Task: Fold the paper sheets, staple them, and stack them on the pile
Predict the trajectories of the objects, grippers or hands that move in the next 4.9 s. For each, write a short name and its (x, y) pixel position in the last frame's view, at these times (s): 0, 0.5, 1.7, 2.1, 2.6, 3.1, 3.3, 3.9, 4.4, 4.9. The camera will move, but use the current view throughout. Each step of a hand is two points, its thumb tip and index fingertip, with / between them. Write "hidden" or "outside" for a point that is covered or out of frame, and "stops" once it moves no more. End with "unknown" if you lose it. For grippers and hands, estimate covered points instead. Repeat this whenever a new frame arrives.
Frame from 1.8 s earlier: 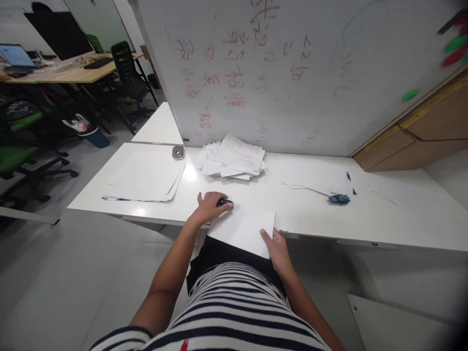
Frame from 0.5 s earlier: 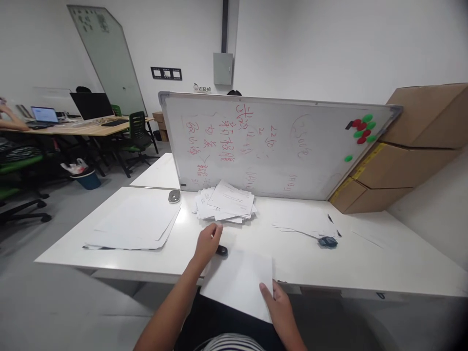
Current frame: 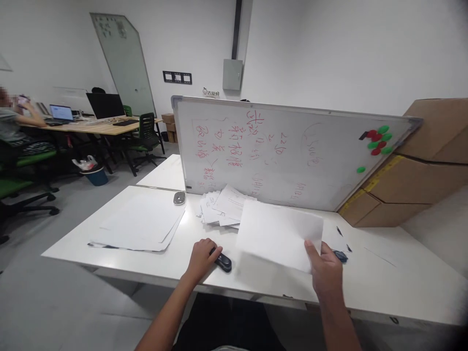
folded white paper sheets: (279, 236) (248, 194) (240, 204) stops
folded white paper sheets: hidden hidden (286, 224) (289, 222) (281, 224) (288, 219) (293, 226) (262, 250) (265, 264) (274, 273)
left hand: (221, 247)/(217, 254) (221, 247)/(217, 253) (220, 246)/(216, 253) (221, 246)/(216, 252) (221, 246)/(217, 252) (219, 244)/(215, 250) (220, 246)/(214, 235) (238, 262)/(236, 267) (245, 269)/(240, 256) (235, 271)/(235, 261)
right hand: (302, 243)/(299, 241) (267, 200)/(267, 198) (294, 234)/(289, 225) (295, 232)/(292, 225) (285, 230)/(285, 231) (295, 227)/(293, 229) (307, 242)/(302, 238) (298, 265)/(298, 254) (283, 273)/(285, 264) (287, 286)/(290, 282)

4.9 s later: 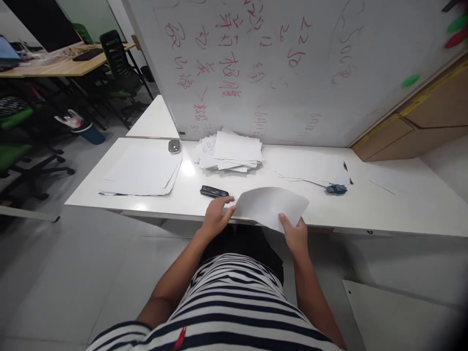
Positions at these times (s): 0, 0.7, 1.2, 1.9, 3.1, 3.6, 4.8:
folded white paper sheets: (269, 206) (249, 217) (236, 218) (235, 217) (237, 145) (238, 149) (238, 149)
left hand: (232, 206)/(233, 199) (220, 196)/(217, 188) (212, 178)/(213, 177) (221, 174)/(222, 179) (214, 196)/(212, 189) stops
right hand: (280, 214)/(284, 211) (263, 221)/(264, 219) (253, 220)/(251, 217) (253, 219)/(252, 215) (253, 151)/(269, 138) (286, 172)/(280, 165) (297, 164)/(298, 158)

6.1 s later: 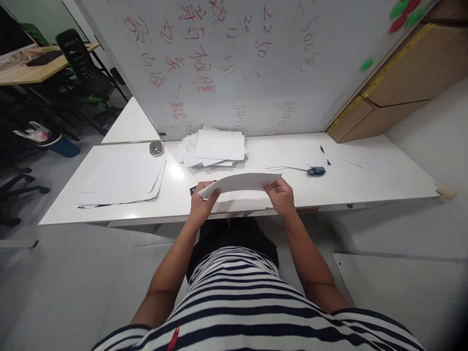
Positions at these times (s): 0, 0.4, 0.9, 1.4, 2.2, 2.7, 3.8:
black stapler: (194, 190) (194, 190) (204, 190) stops
folded white paper sheets: (241, 181) (235, 186) (234, 153) (220, 148) stops
folded white paper sheets: hidden hidden hidden hidden hidden (269, 156) (251, 198)
left hand: (219, 192)/(214, 190) (216, 196)/(213, 193) (207, 192)/(200, 181) (205, 194)/(200, 189) (205, 193)/(201, 188) (205, 193)/(200, 188) (208, 204)/(206, 201)
right hand: (262, 186)/(262, 183) (255, 194)/(253, 192) (249, 162)/(249, 163) (242, 154)/(250, 144) (258, 153)/(257, 160) (241, 159)/(245, 166) (279, 214)/(280, 223)

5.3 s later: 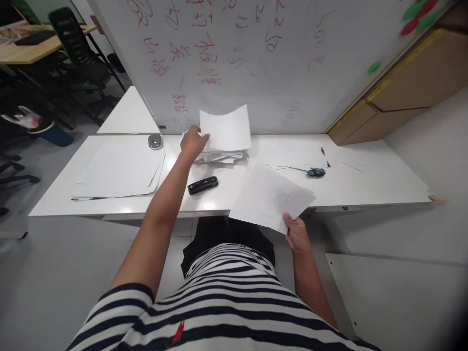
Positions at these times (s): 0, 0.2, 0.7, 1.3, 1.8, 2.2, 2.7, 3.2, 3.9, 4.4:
folded white paper sheets: (225, 130) (223, 140) (223, 140) hidden hidden hidden hidden hidden hidden hidden
folded white paper sheets: (271, 199) (268, 197) (261, 197) (266, 193) (268, 193) (256, 188) (257, 191) (243, 209) (233, 214) (246, 205)
white paper sheet: hidden hidden hidden (232, 173) (214, 142) stops
left hand: (213, 134)/(203, 132) (231, 162)/(232, 167) (236, 187)/(226, 192) (227, 164)/(221, 170) (227, 150)/(221, 141) (235, 193)/(234, 188) (216, 183)/(209, 174) (215, 190)/(210, 184) (227, 174)/(221, 183) (212, 189)/(210, 187)
right hand: (285, 213)/(282, 208) (284, 213)/(279, 209) (277, 213)/(274, 209) (279, 210)/(278, 205) (280, 208)/(277, 205) (265, 196)/(266, 197) (269, 206)/(270, 207) (259, 214)/(256, 212) (249, 218)/(247, 215) (268, 207)/(265, 207)

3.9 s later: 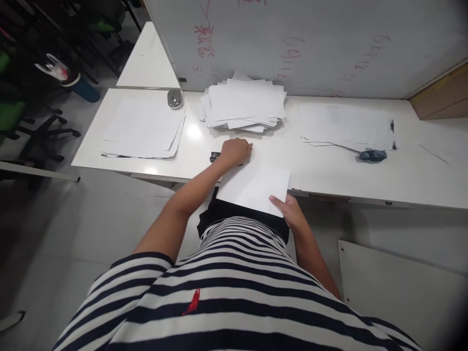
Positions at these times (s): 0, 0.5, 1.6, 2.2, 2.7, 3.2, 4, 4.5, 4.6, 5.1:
folded white paper sheets: (254, 189) (270, 182) (246, 101) stops
folded white paper sheets: hidden hidden (372, 119) (372, 119) (353, 117) (354, 122) (353, 122) (354, 121) (354, 120) (326, 137)
left hand: (254, 144)/(244, 154) (235, 160)/(231, 157) (228, 153)/(224, 152) (228, 152)/(223, 151) (228, 152)/(223, 151) (229, 152)/(224, 151) (229, 152)/(224, 151) (228, 152)/(223, 151) (229, 152)/(223, 151) (238, 168)/(235, 154)
right hand: (271, 197)/(268, 192) (298, 189)/(292, 188) (301, 135)/(317, 123) (310, 129)/(305, 128) (309, 133)/(314, 124) (308, 139)/(311, 125) (304, 137)/(304, 128) (312, 130)/(306, 126) (312, 129)/(307, 126) (332, 163)/(329, 145)

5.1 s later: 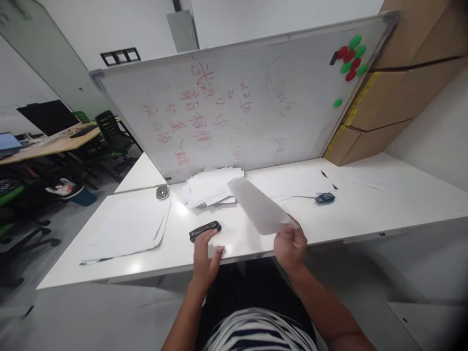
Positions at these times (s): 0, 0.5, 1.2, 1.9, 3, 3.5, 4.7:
folded white paper sheets: (260, 207) (242, 226) (241, 232) (248, 250) (236, 257) (238, 254) (254, 229)
left hand: (219, 241)/(214, 227) (219, 235)/(223, 236) (224, 234)/(226, 229) (215, 230)/(210, 223) (214, 226)/(213, 226) (235, 217)/(228, 227) (204, 222)/(205, 232)
right hand: (284, 219)/(277, 205) (287, 234)/(280, 226) (265, 232)/(266, 227) (276, 252)/(273, 249) (264, 254)/(261, 247) (265, 250)/(263, 248) (283, 222)/(282, 223)

